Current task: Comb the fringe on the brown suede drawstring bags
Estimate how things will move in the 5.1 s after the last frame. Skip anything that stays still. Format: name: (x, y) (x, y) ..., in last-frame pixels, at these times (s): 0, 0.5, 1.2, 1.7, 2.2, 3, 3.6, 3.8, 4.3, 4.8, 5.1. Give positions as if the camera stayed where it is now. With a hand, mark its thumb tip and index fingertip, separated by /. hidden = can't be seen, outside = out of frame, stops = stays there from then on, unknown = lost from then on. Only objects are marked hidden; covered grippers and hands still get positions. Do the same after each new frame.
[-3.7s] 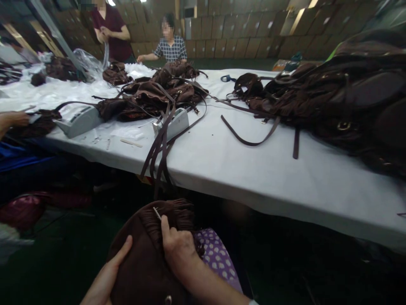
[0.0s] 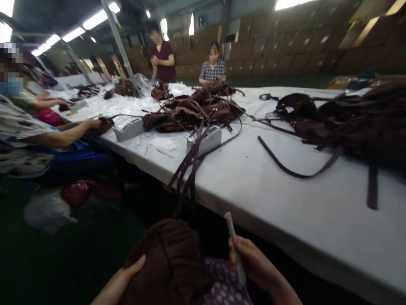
brown suede fringed drawstring bag: hidden (164, 278) (159, 278) (167, 282) (169, 286) (164, 280) (161, 281) (157, 282) (154, 282) (155, 288) (155, 281)
white plastic comb: (234, 242) (194, 232) (235, 240) (196, 233) (194, 235) (219, 250) (230, 249) (233, 249) (219, 256) (190, 231) (233, 250)
right hand: (231, 239)/(228, 249) (198, 253)/(193, 235) (243, 251)/(240, 242) (203, 252)/(199, 234) (207, 253)/(199, 235) (220, 236)/(212, 232) unknown

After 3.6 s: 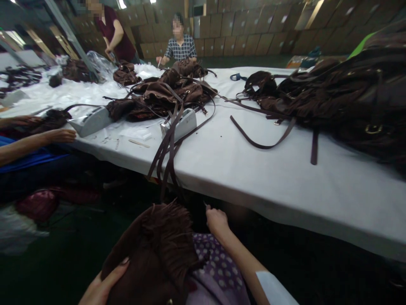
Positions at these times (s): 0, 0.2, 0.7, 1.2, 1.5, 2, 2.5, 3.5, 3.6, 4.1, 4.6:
brown suede fringed drawstring bag: (152, 256) (148, 258) (146, 259) (147, 263) (147, 258) (147, 261) (140, 195) (137, 103) (147, 112) (153, 117) (158, 185)
white plastic comb: (213, 214) (215, 213) (201, 221) (176, 209) (215, 214) (207, 214) (180, 217) (211, 185) (172, 144) (185, 158) (195, 168)
left hand: (137, 261)/(130, 256) (135, 253)/(138, 255) (132, 252)/(132, 251) (135, 253)/(132, 248) (125, 263)/(118, 254) (127, 262)/(119, 246) (148, 164)/(150, 161) (172, 47)/(172, 28) (190, 54)/(190, 44) outside/(162, 8) (203, 140)/(205, 117)

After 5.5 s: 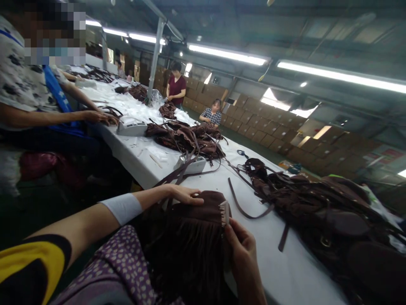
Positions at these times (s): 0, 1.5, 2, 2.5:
brown suede fringed drawstring bag: hidden (199, 195) (194, 194) (188, 170)
white plastic comb: (225, 220) (181, 233) (174, 233) (205, 207)
right hand: (223, 222)/(218, 214) (178, 237)/(173, 228) (179, 241)/(177, 240) (216, 212)/(212, 212)

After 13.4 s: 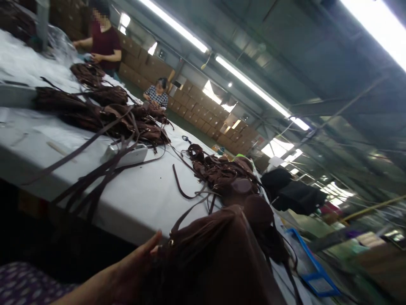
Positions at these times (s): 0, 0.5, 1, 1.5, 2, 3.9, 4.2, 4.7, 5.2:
white plastic comb: hidden hidden (184, 223) (147, 229) (143, 237) (111, 265) (151, 232) (149, 236) (132, 271)
brown suede fringed drawstring bag: (216, 263) (121, 231) (133, 224) (102, 254) (103, 242) (117, 158) (89, 225) (87, 231) (89, 231)
left hand: (166, 234)/(177, 255) (103, 181)/(109, 176) (124, 186)/(127, 181) (112, 219)/(115, 186) (120, 206)/(122, 204) (132, 141)/(126, 141) (133, 181)/(130, 179) (139, 179)/(134, 181) (122, 185)/(114, 188)

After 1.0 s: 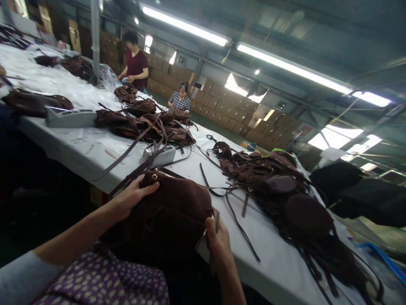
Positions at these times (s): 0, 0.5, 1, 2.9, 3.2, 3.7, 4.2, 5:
white plastic comb: (217, 221) (181, 223) (179, 230) (155, 251) (186, 226) (184, 230) (171, 262) (182, 268)
brown suede fringed drawstring bag: (170, 216) (148, 239) (148, 230) (154, 159) (138, 213) (137, 217) (137, 220) (139, 227)
left hand: (161, 182)/(162, 179) (154, 210)/(153, 183) (159, 200)/(160, 199) (164, 144)/(159, 144) (167, 178)/(165, 177) (172, 176)/(168, 179) (159, 184)/(152, 186) (154, 186)/(150, 184)
right hand: (206, 220)/(207, 209) (167, 223)/(166, 221) (176, 226)/(177, 214) (166, 236)/(166, 228) (189, 228)/(183, 220) (153, 226)/(148, 224) (126, 263)/(130, 261) (142, 282)/(139, 274)

